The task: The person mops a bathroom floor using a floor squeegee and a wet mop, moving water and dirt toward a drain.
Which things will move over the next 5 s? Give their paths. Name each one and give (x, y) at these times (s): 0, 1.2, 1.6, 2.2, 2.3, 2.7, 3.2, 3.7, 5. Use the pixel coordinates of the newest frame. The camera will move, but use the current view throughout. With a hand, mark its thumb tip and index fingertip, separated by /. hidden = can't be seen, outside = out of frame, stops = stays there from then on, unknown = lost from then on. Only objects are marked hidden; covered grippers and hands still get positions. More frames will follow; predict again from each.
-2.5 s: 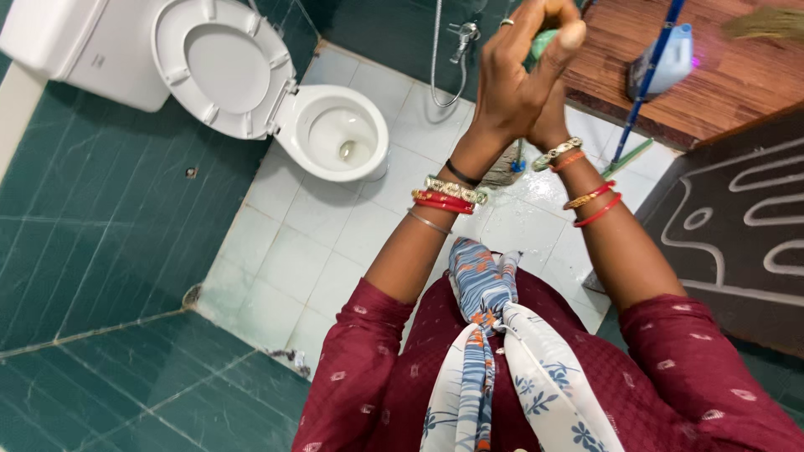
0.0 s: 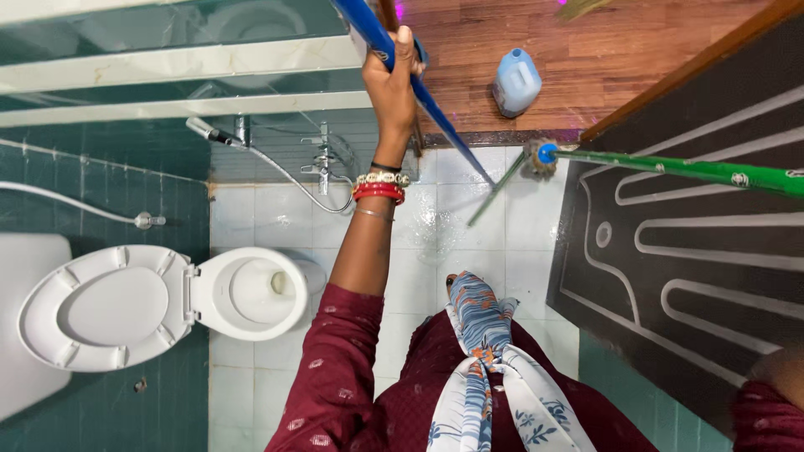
blue-handled floor squeegee with green blade: (433, 110) (334, 241) (351, 235) (432, 180) (436, 178) (395, 293) (339, 445) outside outside
left hand: (404, 36)/(410, 58) (308, 204)/(320, 210) (335, 203)/(348, 208) (437, 176)/(418, 139) (442, 193)/(424, 161) (370, 340)/(368, 307) outside outside/(337, 444) outside

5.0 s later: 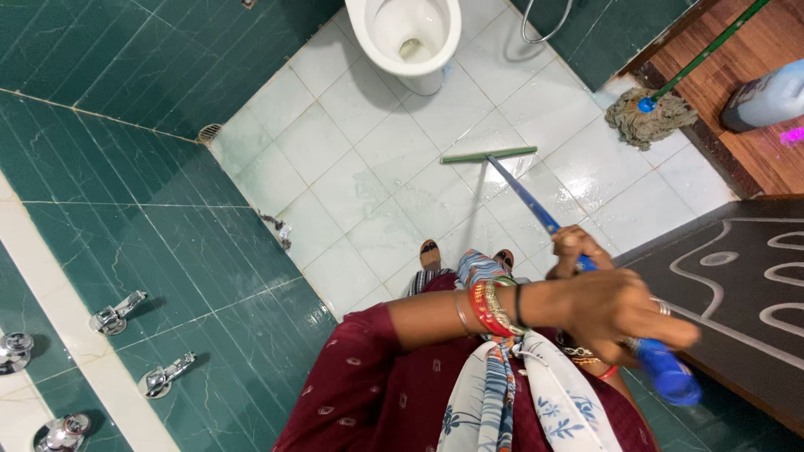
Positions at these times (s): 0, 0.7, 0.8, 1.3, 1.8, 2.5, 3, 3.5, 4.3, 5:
blue-handled floor squeegee with green blade: (543, 216) (529, 223) (539, 224) (557, 171) (518, 161) (453, 150) (422, 191) (390, 213) (404, 234) (337, 212)
left hand: (654, 367)/(675, 346) (613, 366)/(617, 349) (626, 393)/(608, 367) (608, 311)/(581, 295) (544, 274)/(531, 272) (487, 251)/(477, 254) (446, 296)/(433, 301) (435, 300)/(431, 309) (502, 300)/(498, 304) (439, 258)/(441, 247)
right hand: (570, 232)/(566, 254) (565, 264)/(562, 272) (589, 285)/(576, 290) (537, 212)/(553, 216) (484, 211)/(501, 214) (434, 201)/(456, 202) (404, 231)/(430, 239) (381, 251)/(413, 253) (415, 286)/(438, 273) (363, 255)/(379, 243)

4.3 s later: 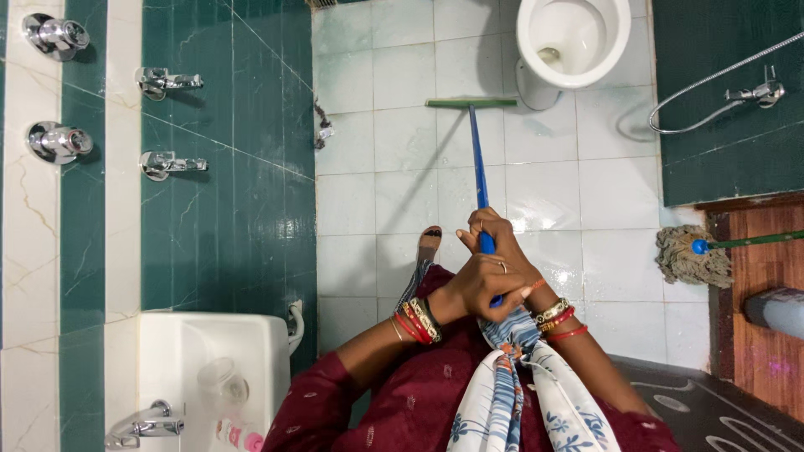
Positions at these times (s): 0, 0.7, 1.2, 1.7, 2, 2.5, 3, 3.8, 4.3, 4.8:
blue-handled floor squeegee with green blade: (481, 182) (435, 124) (450, 126) (501, 161) (556, 178) (587, 158) (654, 105) (741, 50) (790, 18) outside
left hand: (527, 292)/(518, 294) (496, 223)/(504, 215) (512, 254)/(508, 250) (535, 315)/(517, 303) (556, 325)/(530, 306) (575, 278)/(547, 262) (639, 223)/(645, 223) (773, 170)/(743, 174) outside outside
right hand: (454, 233)/(482, 235) (426, 177)/(448, 177) (438, 177)/(462, 190) (476, 205)/(499, 219) (520, 210)/(535, 234) (556, 182)/(564, 205) (603, 143)/(621, 164) (679, 116)/(711, 129) (752, 72)/(790, 81) outside

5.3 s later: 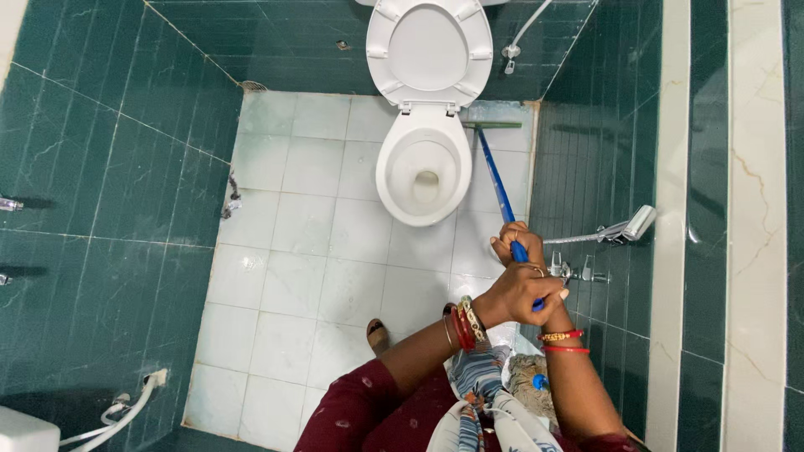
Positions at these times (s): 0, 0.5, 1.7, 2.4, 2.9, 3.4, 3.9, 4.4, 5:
blue-handled floor squeegee with green blade: (501, 195) (492, 173) (511, 171) (527, 182) (524, 205) (509, 219) (514, 206) (514, 200) (510, 186)
left hand: (559, 294)/(546, 296) (539, 269)/(530, 272) (578, 261)/(563, 263) (613, 289)/(594, 289) (612, 353)/(583, 347) (560, 338)/(544, 337) (605, 306)/(573, 305) (582, 300)/(564, 299) (578, 286)/(563, 286)
right hand: (491, 240)/(514, 248) (478, 219)/(499, 225) (503, 206)/(524, 216) (525, 224)/(546, 236) (515, 254)/(535, 271) (488, 259)/(516, 273) (504, 237)/(529, 252) (504, 232)/(527, 246) (502, 227)/(520, 235)

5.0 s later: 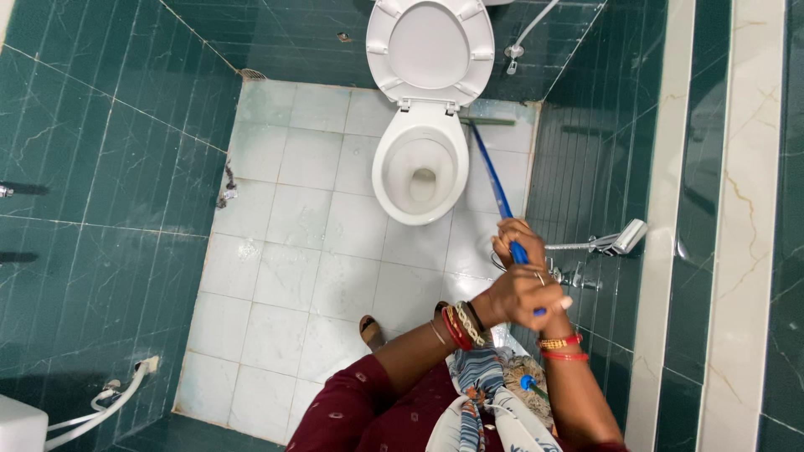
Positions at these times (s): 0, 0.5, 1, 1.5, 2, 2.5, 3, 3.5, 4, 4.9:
blue-handled floor squeegee with green blade: (500, 196) (491, 181) (504, 196) (489, 182) (498, 182) (509, 196) (482, 177) (471, 243) (433, 345) outside
left hand: (562, 301)/(547, 300) (539, 278)/(542, 274) (572, 309)/(551, 307) (548, 278)/(541, 278) (545, 272)/(545, 270) (579, 300)/(559, 298) (561, 265)/(549, 261) (547, 362)/(530, 360) outside outside
right hand: (491, 236)/(508, 245) (480, 230)/(497, 234) (498, 242)/(514, 251) (484, 226)/(498, 231) (486, 221)/(503, 226) (501, 237)/(520, 245) (483, 217)/(499, 223) (474, 287)/(495, 296) (428, 366)/(451, 379) outside

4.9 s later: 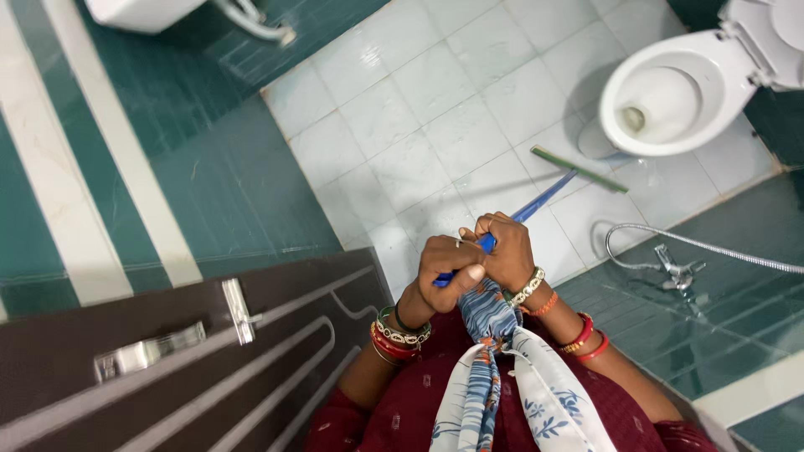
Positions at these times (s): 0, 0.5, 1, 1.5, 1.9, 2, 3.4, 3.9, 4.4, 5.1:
blue-handled floor squeegee with green blade: (528, 211) (452, 286) (448, 327) (447, 408) (438, 440) outside (400, 441) (394, 366) (354, 368) (301, 444)
left hand: (480, 270)/(474, 277) outside outside outside outside outside outside outside outside outside
right hand: (462, 237)/(485, 242) (435, 356)/(437, 339) (446, 397)/(458, 379) outside outside outside outside (391, 411)/(407, 397) (349, 402)/(366, 392) outside

